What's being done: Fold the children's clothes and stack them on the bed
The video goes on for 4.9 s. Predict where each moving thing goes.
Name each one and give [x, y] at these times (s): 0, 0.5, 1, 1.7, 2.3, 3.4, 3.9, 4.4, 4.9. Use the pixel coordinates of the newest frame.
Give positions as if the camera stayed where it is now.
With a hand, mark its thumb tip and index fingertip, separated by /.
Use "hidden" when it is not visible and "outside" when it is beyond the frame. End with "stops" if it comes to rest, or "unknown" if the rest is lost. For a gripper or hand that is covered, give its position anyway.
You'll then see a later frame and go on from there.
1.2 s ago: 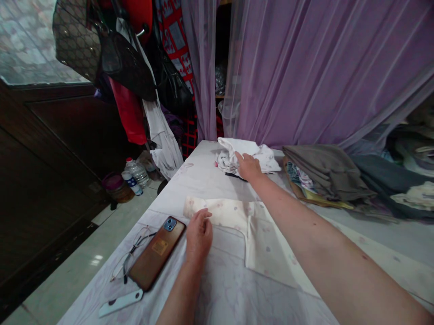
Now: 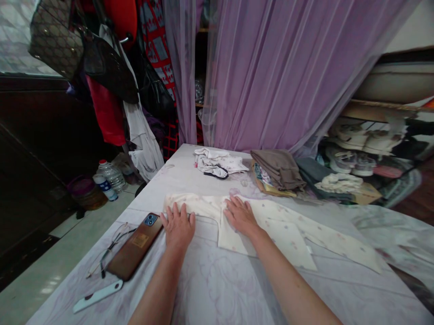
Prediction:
cream patterned long-sleeve child's shirt: [264, 226] [264, 226] [264, 226] [264, 226] [261, 223] [273, 229] [260, 224] [247, 222] [251, 219]
left hand: [191, 214]/[184, 204] [197, 212]/[197, 209] [222, 210]/[219, 213] [263, 230]/[260, 215] [296, 253]/[287, 231] [281, 206]/[279, 207] [253, 197]/[252, 196] [227, 202]/[226, 205] [277, 237]/[276, 230]
right hand: [225, 209]/[224, 199] [290, 224]/[282, 216] [304, 237]/[294, 231] [335, 244]/[327, 233] [356, 246]/[364, 245] [310, 240]/[307, 239] [293, 251]/[288, 243] [271, 249]/[267, 247] [283, 207]/[275, 199]

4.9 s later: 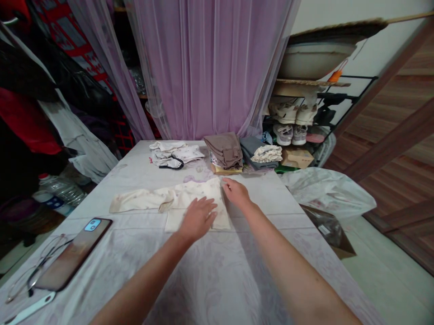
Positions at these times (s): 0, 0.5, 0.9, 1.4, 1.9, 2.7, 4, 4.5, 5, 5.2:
left hand: [214, 212]/[217, 206] [223, 224]/[225, 209] [223, 224]/[223, 212] [210, 213]/[214, 211] [161, 205]/[156, 196] [150, 201]/[151, 208] [196, 190]/[198, 191] [202, 206]/[200, 194] stops
right hand: [225, 186]/[221, 180] [215, 180]/[217, 181] [218, 187]/[214, 183] [216, 194]/[213, 186] [209, 206]/[207, 195] [181, 212]/[182, 199] [208, 194]/[209, 188] [218, 193]/[218, 184] [206, 203]/[204, 194] [206, 203]/[205, 195]

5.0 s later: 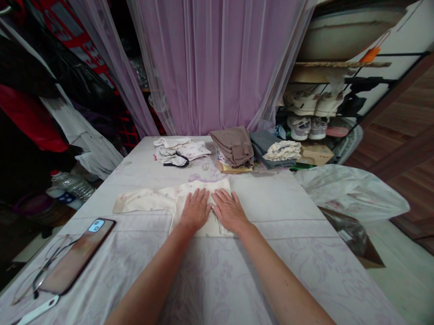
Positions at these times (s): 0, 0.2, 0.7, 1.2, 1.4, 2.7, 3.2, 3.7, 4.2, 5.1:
left hand: [210, 204]/[210, 193] [210, 204]/[209, 193] [161, 199]/[159, 191] [188, 210]/[187, 199] [205, 214]/[202, 198] [207, 207]/[209, 200] [208, 204]/[204, 191] [155, 202]/[149, 192] [135, 206]/[124, 199] [127, 204]/[126, 200]
right hand: [213, 205]/[211, 195] [213, 205]/[212, 195] [214, 206]/[212, 196] [219, 195]/[223, 192] [222, 193]/[224, 194] [222, 187]/[219, 176] [212, 199]/[211, 190] [239, 206]/[232, 204] [233, 206]/[229, 197] [226, 206]/[220, 199]

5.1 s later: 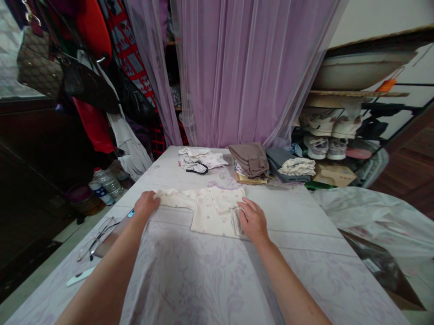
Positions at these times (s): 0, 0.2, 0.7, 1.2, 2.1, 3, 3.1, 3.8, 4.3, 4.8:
cream patterned long-sleeve child's shirt: [216, 210] [215, 210] [216, 209] [228, 207] [233, 210] [234, 209] [233, 210] [228, 209] stops
left hand: [157, 199]/[156, 196] [169, 189]/[168, 185] [199, 199]/[194, 196] [210, 221]/[209, 210] [228, 206]/[225, 192] [234, 207]/[236, 206] [231, 197]/[234, 199] [211, 192]/[210, 192] [211, 183]/[208, 184] [219, 190]/[216, 188]
right hand: [242, 210]/[237, 204] [226, 209]/[220, 200] [221, 189]/[223, 187] [250, 180]/[250, 181] [269, 193]/[267, 194] [257, 198]/[252, 194] [250, 198]/[244, 193] [233, 205]/[228, 198] [232, 191]/[230, 183] [236, 187]/[236, 190]

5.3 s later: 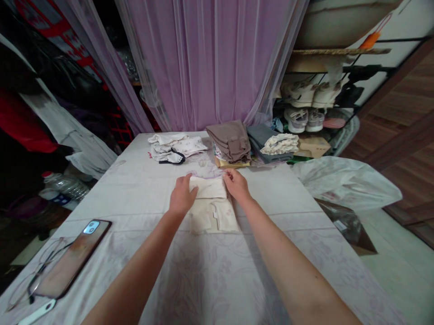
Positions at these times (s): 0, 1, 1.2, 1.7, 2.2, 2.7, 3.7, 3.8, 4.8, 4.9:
cream patterned long-sleeve child's shirt: [211, 203] [213, 203] [213, 202] [211, 203] [210, 203] [211, 197] [213, 215] [212, 215] [199, 199] [200, 199]
left hand: [195, 187]/[191, 175] [220, 202]/[225, 193] [220, 202]/[226, 195] [179, 217]/[197, 203] [191, 218]/[204, 210] [192, 194]/[197, 196] [193, 203]/[188, 199] [196, 205]/[191, 201] [194, 206]/[180, 189] [193, 208]/[181, 189]
right hand: [224, 176]/[223, 173] [225, 185]/[224, 181] [227, 181]/[225, 180] [243, 214]/[230, 201] [233, 215]/[226, 214] [235, 192]/[231, 198] [228, 196]/[228, 197] [224, 200]/[227, 194] [220, 189]/[220, 182] [214, 182]/[218, 174]

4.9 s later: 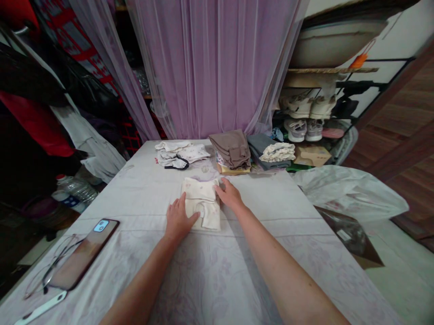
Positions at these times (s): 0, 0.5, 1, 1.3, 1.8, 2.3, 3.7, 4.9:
cream patterned long-sleeve child's shirt: [202, 203] [205, 197] [205, 196] [207, 196] [206, 192] [204, 191] [205, 207] [191, 204]
left hand: [196, 211]/[185, 193] [188, 190]/[199, 175] [206, 208]/[209, 194] [204, 196]/[207, 197] [198, 183]/[199, 177] [199, 184]/[200, 180] [202, 224]/[203, 216] [147, 214]/[139, 209]
right hand: [216, 187]/[220, 179] [223, 196]/[226, 191] [234, 199]/[230, 199] [235, 198]/[231, 198] [234, 198]/[230, 199] [227, 204]/[224, 204] [224, 238]/[221, 240] [226, 233]/[222, 236]

